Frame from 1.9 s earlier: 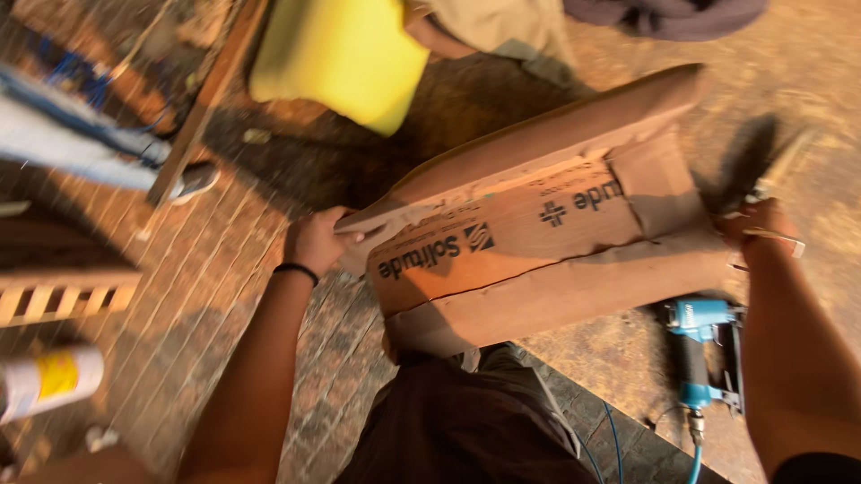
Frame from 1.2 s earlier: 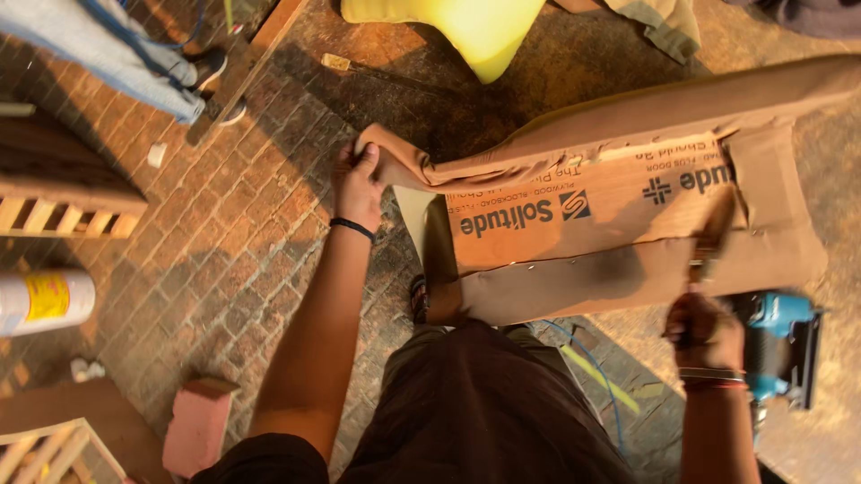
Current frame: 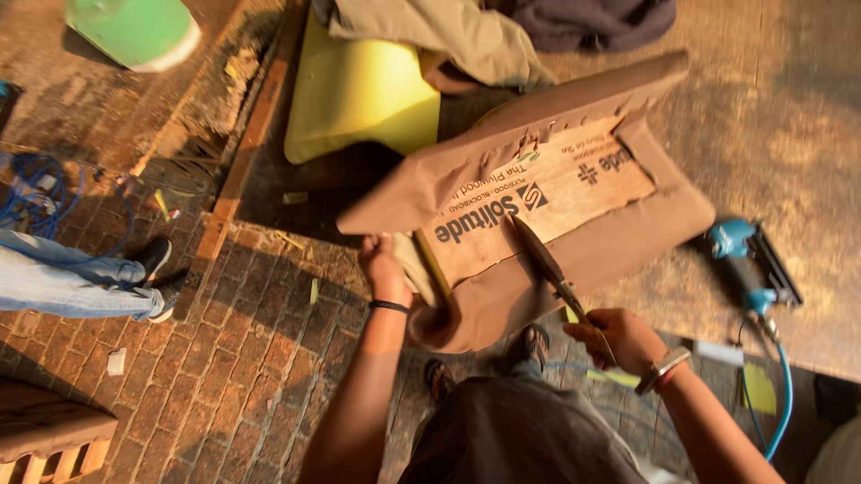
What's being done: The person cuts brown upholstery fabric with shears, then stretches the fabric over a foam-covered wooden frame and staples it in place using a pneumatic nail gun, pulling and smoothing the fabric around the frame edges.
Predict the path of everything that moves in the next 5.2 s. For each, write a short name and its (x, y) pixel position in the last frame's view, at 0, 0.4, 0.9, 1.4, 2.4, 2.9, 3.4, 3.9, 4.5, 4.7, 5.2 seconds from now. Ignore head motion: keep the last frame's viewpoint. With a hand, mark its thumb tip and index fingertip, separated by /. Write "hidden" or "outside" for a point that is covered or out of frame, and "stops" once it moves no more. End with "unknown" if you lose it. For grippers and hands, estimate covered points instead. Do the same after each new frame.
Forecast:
plywood and foam frame covered in brown fabric: (531, 202) (500, 38) (657, 58) (490, 95) (494, 24) (495, 45) (464, 20) (462, 11) (465, 3) (479, 0) (477, 7)
brass-handled shears: (561, 285) (577, 179) (575, 171) (518, 159) (532, 109) (502, 140) (506, 113) (509, 112) (591, 105) (675, 9) outside
left hand: (387, 227)/(388, 222) outside outside (522, 86)/(566, 64) outside outside outside outside outside outside outside
right hand: (569, 324)/(585, 345) (591, 236)/(601, 258) (566, 227)/(575, 250) (499, 204)/(511, 223) (497, 175)/(499, 173) (475, 184)/(480, 202) (494, 173)/(481, 196) (482, 169)/(473, 191) (561, 157)/(563, 173) (669, 109)/(661, 106) (697, 47)/(719, 47)

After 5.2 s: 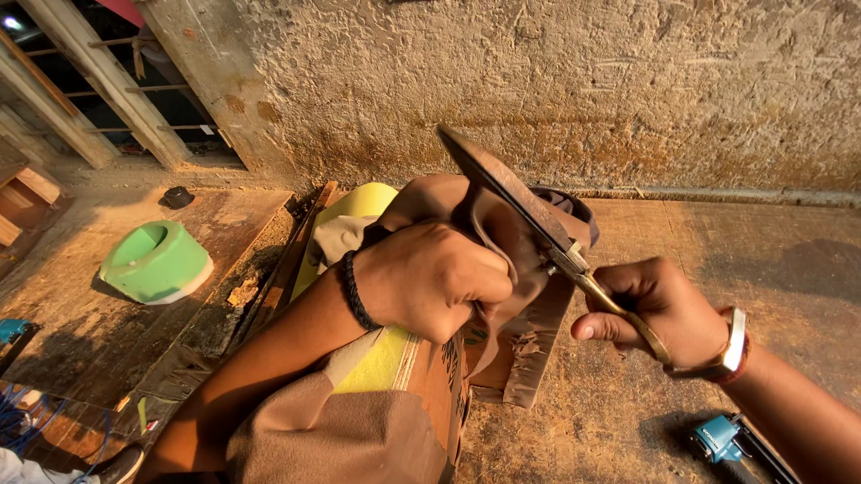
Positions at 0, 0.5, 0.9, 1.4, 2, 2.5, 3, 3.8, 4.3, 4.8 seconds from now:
plywood and foam frame covered in brown fabric: (404, 356) (425, 352) (434, 331) (452, 396) (436, 400) (429, 478) (447, 482) (445, 456) (452, 441) (444, 449)
brass-handled shears: (565, 258) (558, 298) (561, 354) (596, 427) outside outside outside outside outside outside
left hand: (458, 300)/(466, 295) (464, 252)/(503, 206) (483, 136)/(513, 131) (551, 344)/(519, 333) (452, 329)/(482, 312) (451, 381)/(464, 395) (473, 406)/(466, 416) (451, 371)/(460, 386) (449, 328)/(469, 334) (455, 381)/(464, 396)
right hand: (583, 334)/(604, 325) (541, 356)/(550, 361) (537, 414)/(544, 419) (555, 462)/(564, 471) outside outside outside outside outside outside

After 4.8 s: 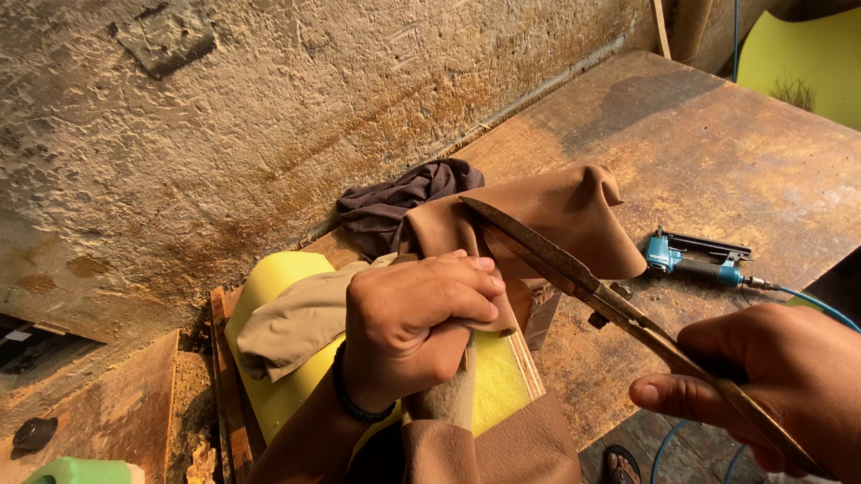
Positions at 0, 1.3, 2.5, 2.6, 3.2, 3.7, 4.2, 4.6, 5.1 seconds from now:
plywood and foam frame covered in brown fabric: (495, 363) (432, 306) (444, 299) (449, 290) (455, 278) (459, 302) (439, 321) (414, 326) (394, 338)
brass-handled shears: (612, 307) (561, 253) hidden hidden (553, 254) stops
left hand: (462, 308)/(478, 308) (390, 311)/(372, 258) (499, 115)/(520, 142) (513, 136)/(535, 160) (532, 152)/(534, 178) (559, 170)/(541, 188) (539, 177)/(524, 189) (483, 161)/(494, 197) (477, 209)/(445, 193)
right hand: (646, 387)/(696, 404) (591, 288)/(601, 276) (543, 241)/(527, 231) (561, 239)/(537, 222) (530, 235)/(505, 236) (548, 205)/(535, 192) (500, 214)/(492, 204) (491, 249)/(484, 264) (461, 254)/(459, 270)

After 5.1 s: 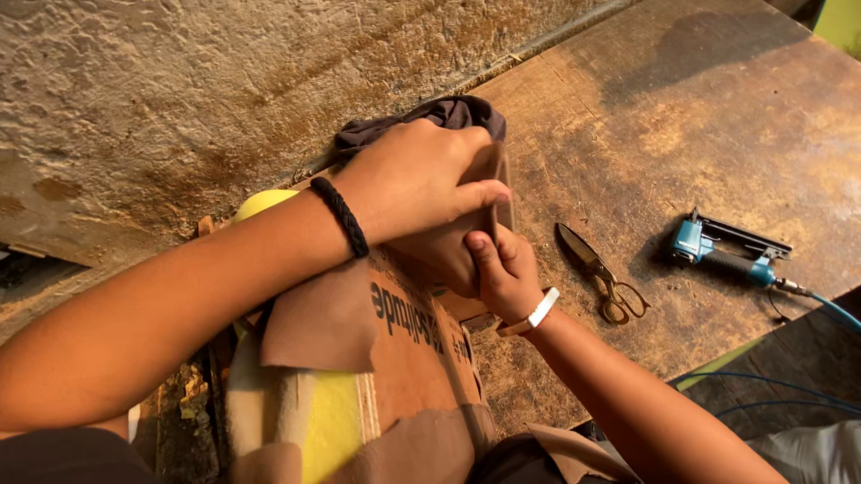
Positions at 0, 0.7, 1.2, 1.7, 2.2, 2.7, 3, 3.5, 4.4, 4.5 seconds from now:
plywood and foam frame covered in brown fabric: (383, 329) (392, 343) (425, 318) (412, 326) (379, 317) (376, 327) (381, 322) (394, 324) (392, 314) (396, 313)
blue pneumatic staple gun: (727, 251) (721, 260) (591, 233) (531, 176) (537, 296) (535, 311) (535, 311) (535, 311) (527, 298) (522, 280)
left hand: (501, 193)/(463, 162) (374, 215)/(315, 210) (447, 172)/(386, 130) (419, 151)/(404, 115) (353, 101)/(392, 152) (340, 71)/(389, 118) (329, 79)/(392, 126) (350, 171)/(366, 163) (371, 194)/(380, 116) (369, 194)/(378, 114)
right hand: (472, 235)/(466, 250) (667, 283)/(697, 240) (588, 274)/(584, 255) (499, 228)/(510, 220) (513, 316)/(519, 279) (412, 204)/(375, 214) (365, 216)/(362, 224) (392, 235)/(391, 235) (529, 322)/(528, 296) (522, 310)/(523, 287)

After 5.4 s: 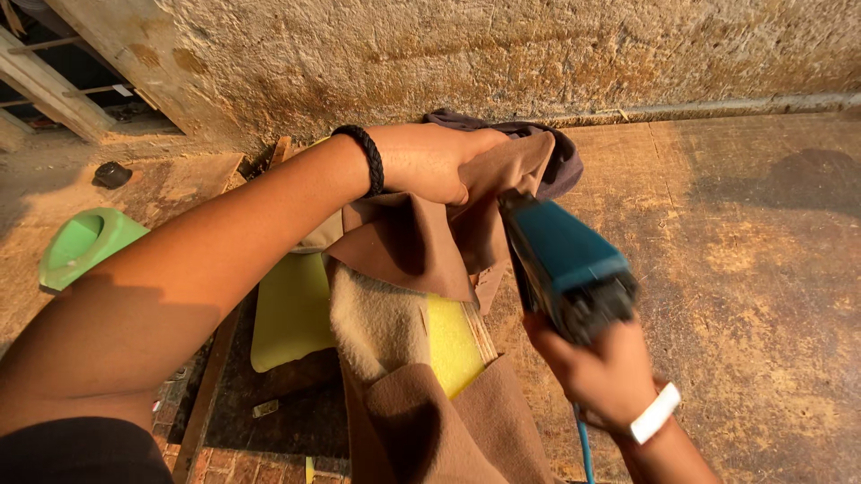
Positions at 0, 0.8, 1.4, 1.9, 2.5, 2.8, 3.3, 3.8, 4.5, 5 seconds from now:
plywood and foam frame covered in brown fabric: (437, 309) (418, 302) (411, 314) (403, 306) (357, 312) (380, 326) (374, 337) (387, 324) (403, 320) (394, 320)
brass-handled shears: (606, 340) (606, 340) (606, 340) (606, 340) (606, 340) (606, 340) (609, 336) (665, 354) (660, 248) (633, 230)
blue pneumatic staple gun: (568, 266) (527, 246) (499, 288) (507, 285) (658, 349) (709, 376) stops
left hand: (462, 201)/(507, 144) (442, 197)/(488, 144) (442, 193)/(492, 154) (456, 138)/(489, 155) (395, 217)/(435, 176) (401, 217)/(416, 182) (436, 247)/(428, 164) (499, 261)/(507, 247) (524, 280)/(547, 272) (508, 282)/(526, 274)
right hand: (534, 334)/(541, 313) (503, 297)/(513, 289) (476, 323)/(485, 316) (481, 324)/(498, 321) (632, 360)/(646, 326) (619, 372)/(614, 357) (572, 353)/(576, 340) (654, 385)/(657, 386) (695, 267)/(690, 264) (680, 241)/(684, 236)

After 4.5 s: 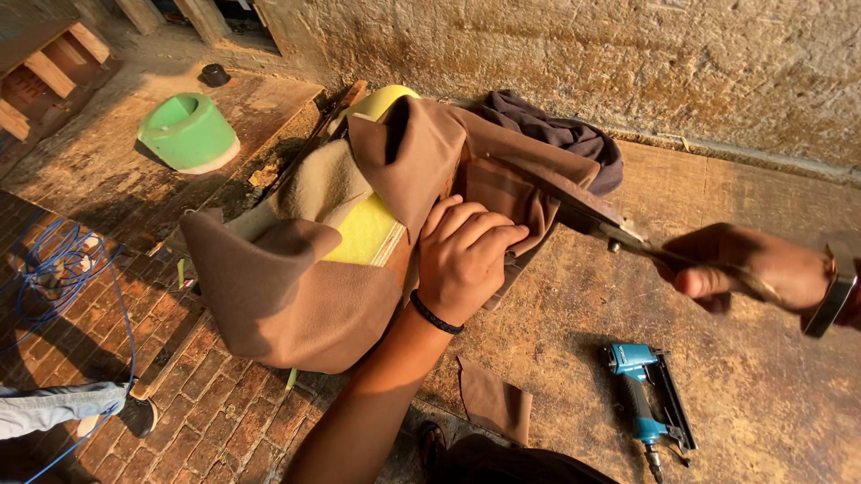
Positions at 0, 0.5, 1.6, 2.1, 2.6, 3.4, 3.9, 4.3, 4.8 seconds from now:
plywood and foam frame covered in brown fabric: (390, 229) (384, 227) (378, 194) (380, 196) (388, 200) (405, 353) (408, 357) (395, 358) (386, 357)
brass-handled shears: (619, 235) (619, 230) (542, 220) (490, 233) (542, 246) (566, 358) (540, 363) stops
left hand: (499, 231)/(518, 229) (486, 230)/(501, 226) (453, 245)/(447, 214) (337, 264)/(255, 225) (346, 244)/(250, 213) (447, 337)/(445, 277) (455, 355)/(450, 295) (458, 356)/(451, 297) (393, 357)/(373, 301)
right hand: (672, 286)/(673, 288) (675, 267)/(684, 268) (567, 272)/(576, 267) (514, 280)/(522, 274) (544, 291)/(547, 292) (552, 374)/(553, 387) (577, 305)/(535, 317) (506, 287)/(499, 296) (505, 294)/(504, 302)

